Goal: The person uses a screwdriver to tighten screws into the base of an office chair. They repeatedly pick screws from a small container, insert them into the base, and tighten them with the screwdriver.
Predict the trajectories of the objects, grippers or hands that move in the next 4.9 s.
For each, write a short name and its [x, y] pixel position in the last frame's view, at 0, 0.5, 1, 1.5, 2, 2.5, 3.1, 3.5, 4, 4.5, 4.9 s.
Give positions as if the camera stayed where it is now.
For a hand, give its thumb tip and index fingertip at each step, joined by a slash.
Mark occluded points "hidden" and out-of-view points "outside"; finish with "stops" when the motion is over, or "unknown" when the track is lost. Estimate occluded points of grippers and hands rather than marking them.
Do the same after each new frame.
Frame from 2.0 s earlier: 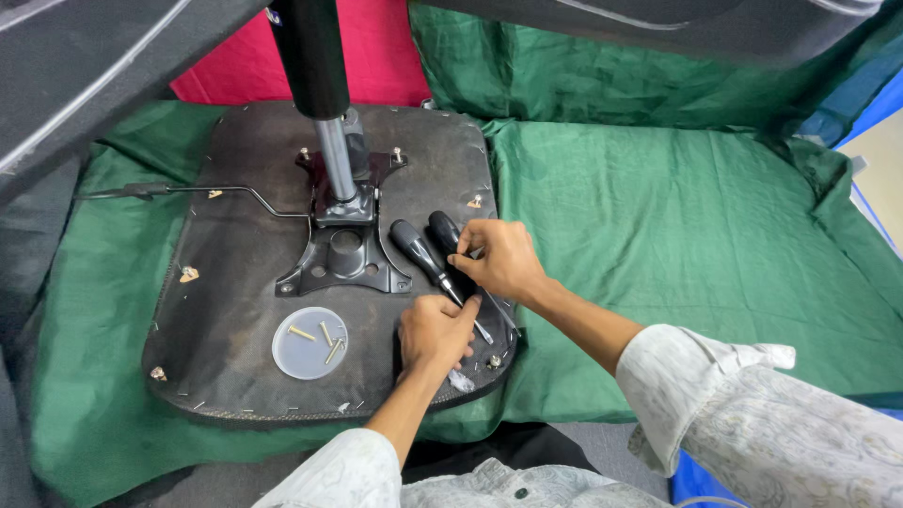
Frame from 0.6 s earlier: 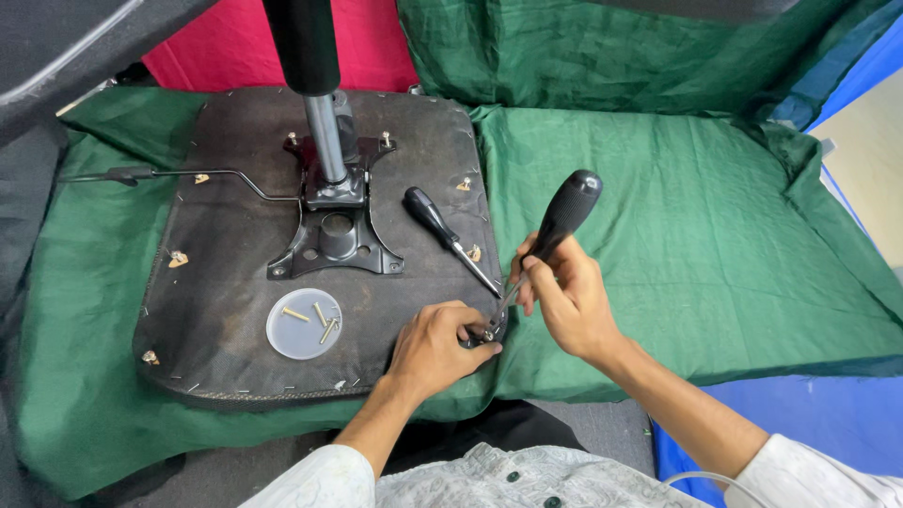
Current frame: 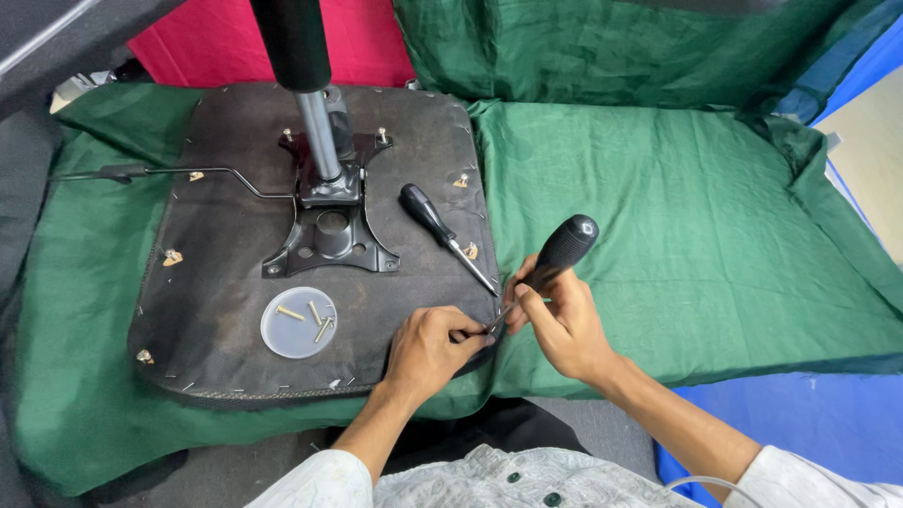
black-handled flat screwdriver: [545, 271] [528, 283] [529, 285] [520, 285] [534, 275] [494, 297] [505, 289] [520, 285] [514, 270] [506, 277] [499, 305]
right hand: [521, 285]/[518, 275] [495, 307]/[505, 281] [506, 315]/[503, 302] [491, 306]/[503, 287] [504, 298]/[507, 285] [472, 322]/[479, 304] [488, 316]/[486, 295] [495, 313]/[495, 289] [492, 300]/[510, 271] [479, 307]/[485, 285] [480, 332]/[491, 313]

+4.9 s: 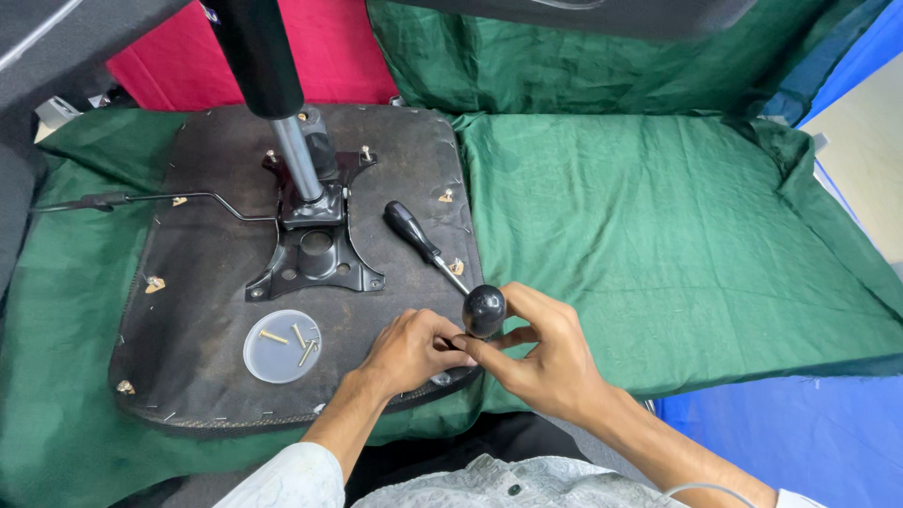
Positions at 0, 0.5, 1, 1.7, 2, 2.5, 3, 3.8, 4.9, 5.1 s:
black-handled flat screwdriver: [483, 315] [499, 312] [505, 293] [488, 323] [487, 320] [488, 298] [415, 255] [396, 263] stops
black-handled screwdriver: [427, 250] [427, 250] [427, 250] [427, 250] [427, 250] [427, 250] [427, 250] [432, 238] [496, 274] [499, 288]
right hand: [464, 342]/[474, 322] [482, 342]/[472, 315] [487, 314]/[505, 325] [469, 341]/[474, 349] [472, 341]/[482, 354] [480, 320]/[483, 330] [408, 272]/[421, 227] [459, 266]/[450, 233] [488, 312]/[490, 273] [487, 322]/[488, 286]

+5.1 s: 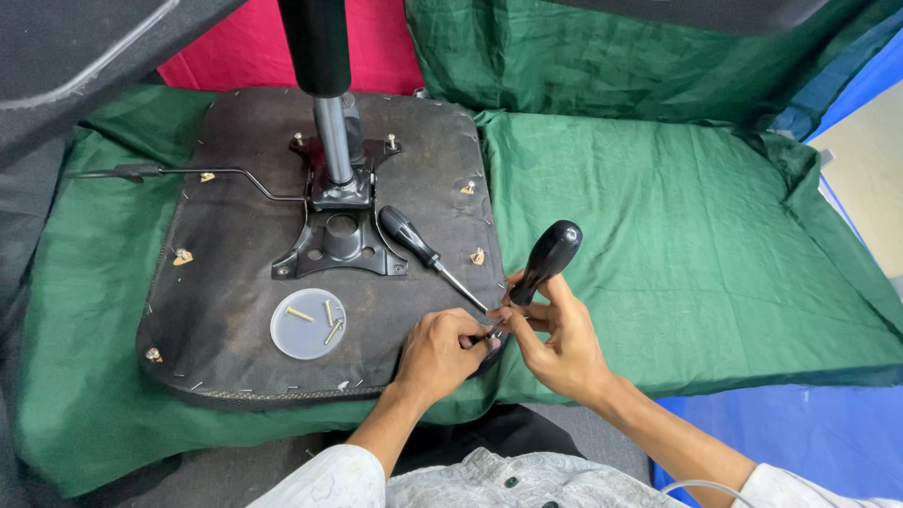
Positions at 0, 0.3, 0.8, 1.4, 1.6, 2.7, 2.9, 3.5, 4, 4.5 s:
black-handled screwdriver: [533, 278] [544, 280] [521, 287] [543, 287] [554, 297] [528, 284] [517, 290] [521, 286] [536, 285] [543, 282]
right hand: [510, 314]/[513, 278] [518, 315]/[520, 281] [506, 323]/[508, 295] [513, 321]/[510, 285] [508, 323]/[513, 295] [496, 319]/[502, 294] [496, 322]/[495, 294] [497, 311]/[500, 286] [497, 315]/[512, 288] [518, 305]/[519, 271]

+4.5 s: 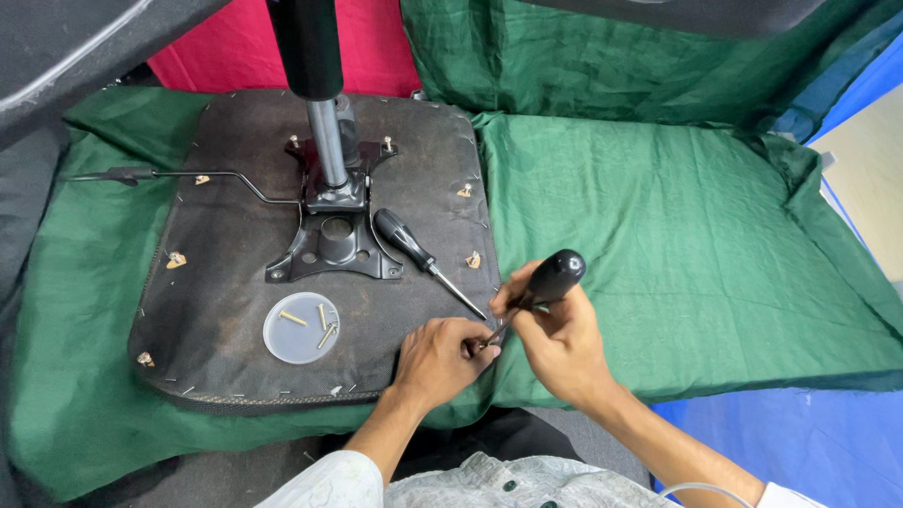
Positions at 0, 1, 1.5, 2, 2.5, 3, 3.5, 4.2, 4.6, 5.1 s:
black-handled screwdriver: [538, 288] [483, 280] [368, 313] [416, 279] [535, 221] [554, 184] [525, 178] [521, 186] [520, 171] [529, 187]
small metal screw: [483, 344] [436, 293] [316, 317] [320, 295] stops
left hand: [496, 352]/[488, 341] [431, 295]/[428, 291] [304, 312]/[304, 309] [330, 292]/[315, 290] [463, 260]/[456, 248] [489, 253]/[484, 246] [490, 246]/[482, 242] [490, 251]/[481, 242] [491, 255]/[480, 247] [466, 281]/[476, 253]
right hand: [513, 311]/[514, 276] [438, 297]/[467, 283] [339, 339]/[343, 320] [398, 268]/[395, 264] [532, 203]/[535, 190] [543, 172]/[552, 161] [504, 181]/[509, 171] [504, 203]/[510, 174] [501, 192]/[528, 170] [510, 190]/[526, 174]

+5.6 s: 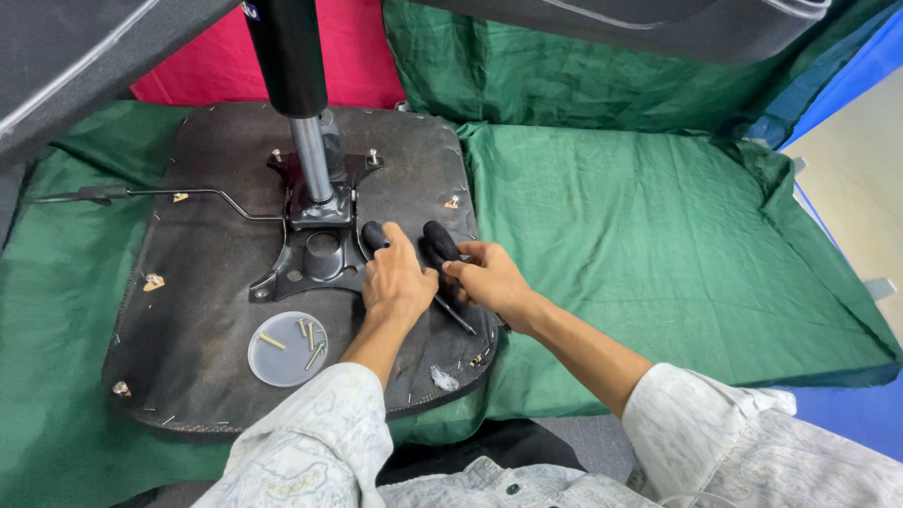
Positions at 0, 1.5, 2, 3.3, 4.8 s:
black-handled flat screwdriver: [377, 240] [574, 194] [516, 201] stops
black-handled screwdriver: [449, 258] [429, 236] stops
left hand: [433, 268]/[393, 241] [459, 270]/[460, 251] [459, 275]/[456, 259] [467, 273]/[462, 262] [468, 270]/[463, 255]
right hand: [447, 267]/[439, 257] [559, 195]/[548, 207] [495, 217]/[499, 202] [504, 225]/[495, 218] [490, 223]/[501, 216]

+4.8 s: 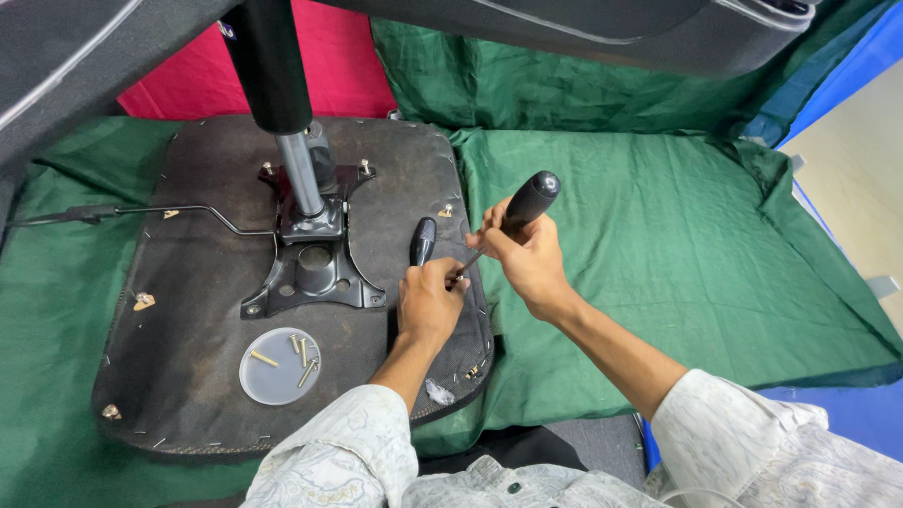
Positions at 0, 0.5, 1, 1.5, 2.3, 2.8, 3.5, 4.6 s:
black-handled flat screwdriver: [514, 219] [497, 216] [506, 212] [488, 210] [486, 221] [505, 213] [500, 213] [468, 224]
right hand: [486, 233]/[496, 226] [462, 227]/[478, 220] [485, 227]/[483, 217] [466, 228]/[484, 208] [459, 235]/[479, 222] [492, 234]/[492, 212] [480, 233]/[520, 196] [457, 246]/[459, 215]

